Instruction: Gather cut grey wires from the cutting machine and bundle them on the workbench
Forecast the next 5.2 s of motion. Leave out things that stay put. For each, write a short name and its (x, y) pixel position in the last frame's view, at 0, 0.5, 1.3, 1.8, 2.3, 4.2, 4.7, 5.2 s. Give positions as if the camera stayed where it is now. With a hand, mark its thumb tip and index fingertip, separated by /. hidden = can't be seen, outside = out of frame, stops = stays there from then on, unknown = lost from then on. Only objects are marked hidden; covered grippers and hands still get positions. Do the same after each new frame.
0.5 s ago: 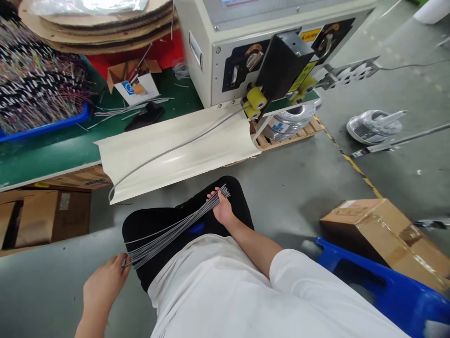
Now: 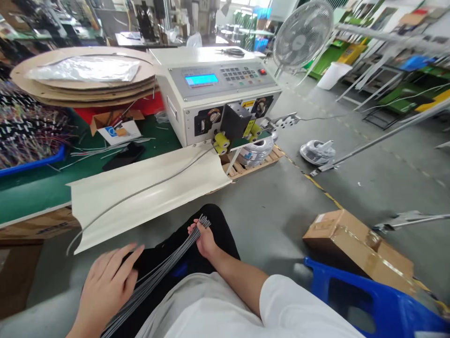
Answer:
bundle of cut grey wires: (160, 272) (168, 264) (156, 277) (153, 277) (159, 275) (156, 276) (158, 278) (164, 271)
single grey wire: (143, 190) (154, 216) (124, 308) (79, 313) hidden hidden hidden hidden
single grey wire: hidden hidden (189, 162) (189, 162) (189, 162) outside hidden hidden
left hand: (130, 267)/(144, 246) (156, 221)/(155, 209) (164, 294)/(167, 284) (84, 311)/(82, 305) unknown

